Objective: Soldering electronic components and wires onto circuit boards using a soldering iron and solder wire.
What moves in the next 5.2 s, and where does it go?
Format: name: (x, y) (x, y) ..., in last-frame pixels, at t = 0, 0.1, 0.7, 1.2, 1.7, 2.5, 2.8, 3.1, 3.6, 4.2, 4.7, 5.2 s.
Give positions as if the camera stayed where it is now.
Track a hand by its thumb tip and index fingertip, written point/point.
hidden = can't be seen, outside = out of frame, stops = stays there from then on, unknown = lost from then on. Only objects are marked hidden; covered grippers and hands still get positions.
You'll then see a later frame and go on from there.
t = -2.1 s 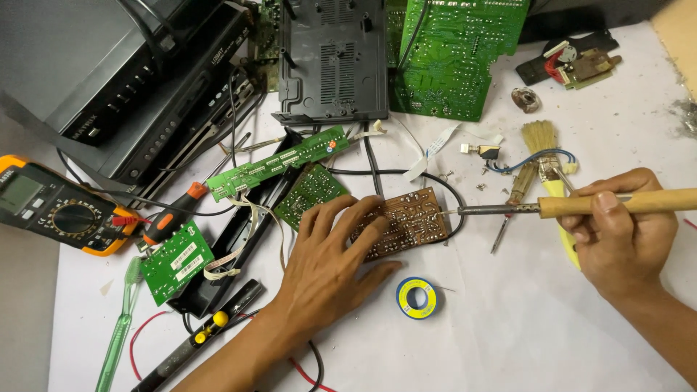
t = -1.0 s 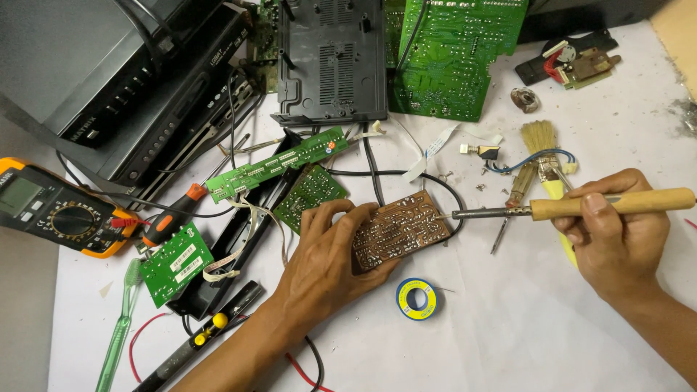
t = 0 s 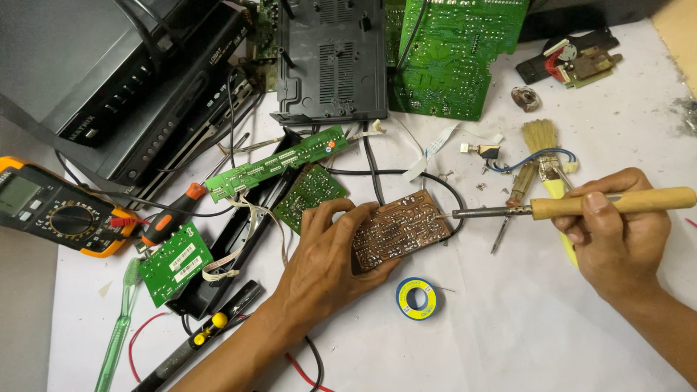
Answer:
right hand: (593, 192)/(585, 199) (592, 191)/(584, 198) (592, 190)/(584, 197) (591, 189)/(586, 198) (593, 189)/(586, 197) (600, 190)/(594, 196) (594, 189)/(590, 197) (597, 189)/(590, 196) (598, 188)/(592, 195) (609, 187)/(595, 195) (610, 185)/(596, 194) (606, 192)/(596, 197)

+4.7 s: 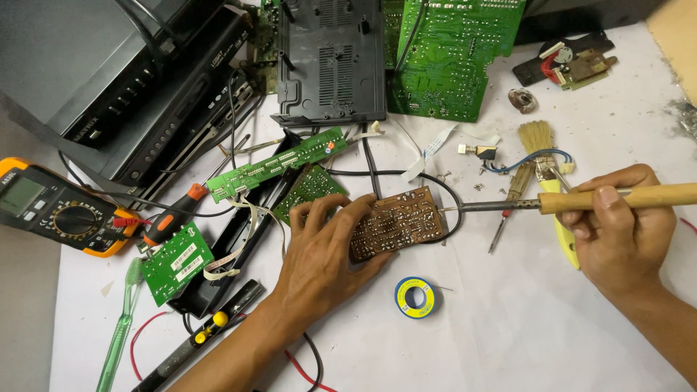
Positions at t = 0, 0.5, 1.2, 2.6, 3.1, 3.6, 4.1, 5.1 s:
wooden-handled soldering iron: (567, 201) (565, 208) (585, 204) (552, 247) (544, 259) (551, 257) (566, 231) (543, 249)
blue and yellow solder wire spool: (414, 296) (414, 296) (420, 303) (432, 330) (438, 339) (371, 265) (380, 267) (381, 265)
left hand: (390, 252)/(370, 197) (391, 254)/(370, 199) (434, 312)/(430, 285) (439, 343)/(435, 316) (447, 356)/(442, 324) (377, 282)/(362, 248) (382, 286)/(363, 246) (383, 282)/(362, 246)
right hand: (606, 185)/(592, 194) (602, 191)/(593, 197) (657, 212)/(621, 182) (506, 348)/(534, 305) (499, 351)/(535, 310) (588, 292)/(571, 241) (614, 229)/(593, 228) (577, 241)/(570, 241)

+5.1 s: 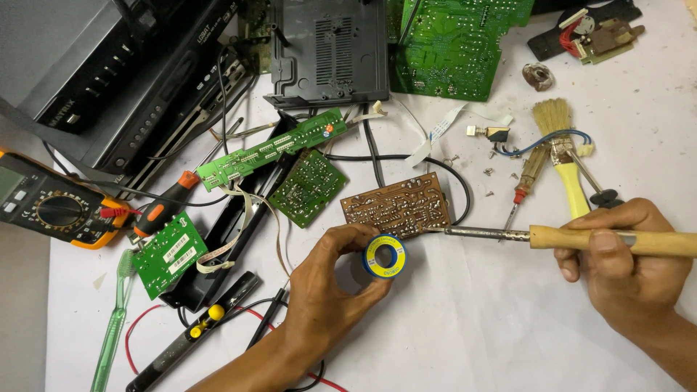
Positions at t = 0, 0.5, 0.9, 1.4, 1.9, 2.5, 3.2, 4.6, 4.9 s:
right hand: (597, 230)/(588, 230) (593, 230)/(585, 232) (594, 227)/(586, 231) (595, 231)/(583, 230) (594, 231)/(584, 232) (597, 228)/(587, 229) (600, 223)/(585, 224) (598, 252)/(579, 233) (599, 254)/(576, 234)

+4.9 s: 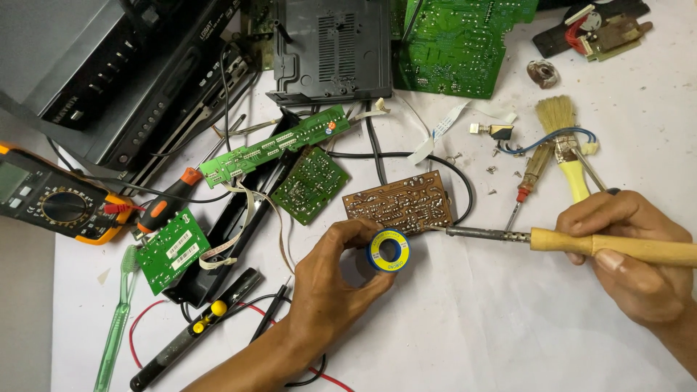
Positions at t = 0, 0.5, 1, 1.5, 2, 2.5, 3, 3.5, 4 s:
wooden-handled soldering iron: (559, 242) (581, 225) (563, 293) (553, 290) (548, 292) (544, 294) (535, 304) (537, 303) (546, 301)
right hand: (603, 253)/(580, 233) (643, 239)/(595, 210) (585, 310)/(571, 289) (566, 308)/(572, 289) (558, 314)/(567, 292) (550, 313)/(558, 290) (537, 326)/(552, 296) (544, 323)/(553, 291) (565, 317)/(560, 286)

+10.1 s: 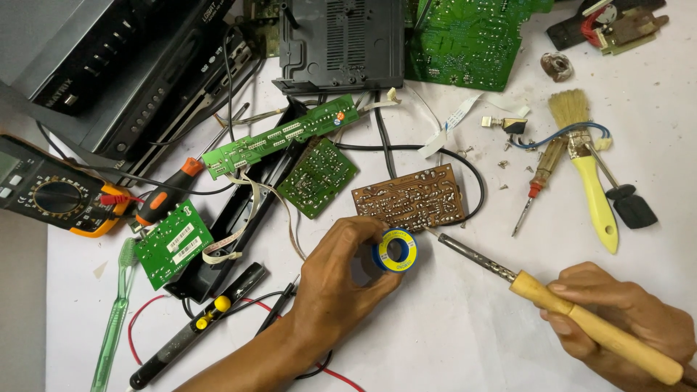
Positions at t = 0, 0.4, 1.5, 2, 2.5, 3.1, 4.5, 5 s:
right hand: (558, 314)/(547, 286) (556, 314)/(553, 282) (549, 314)/(557, 291) (555, 312)/(551, 278) (555, 309)/(559, 289) (551, 311)/(543, 283) (550, 310)/(547, 283) (551, 309)/(563, 292)

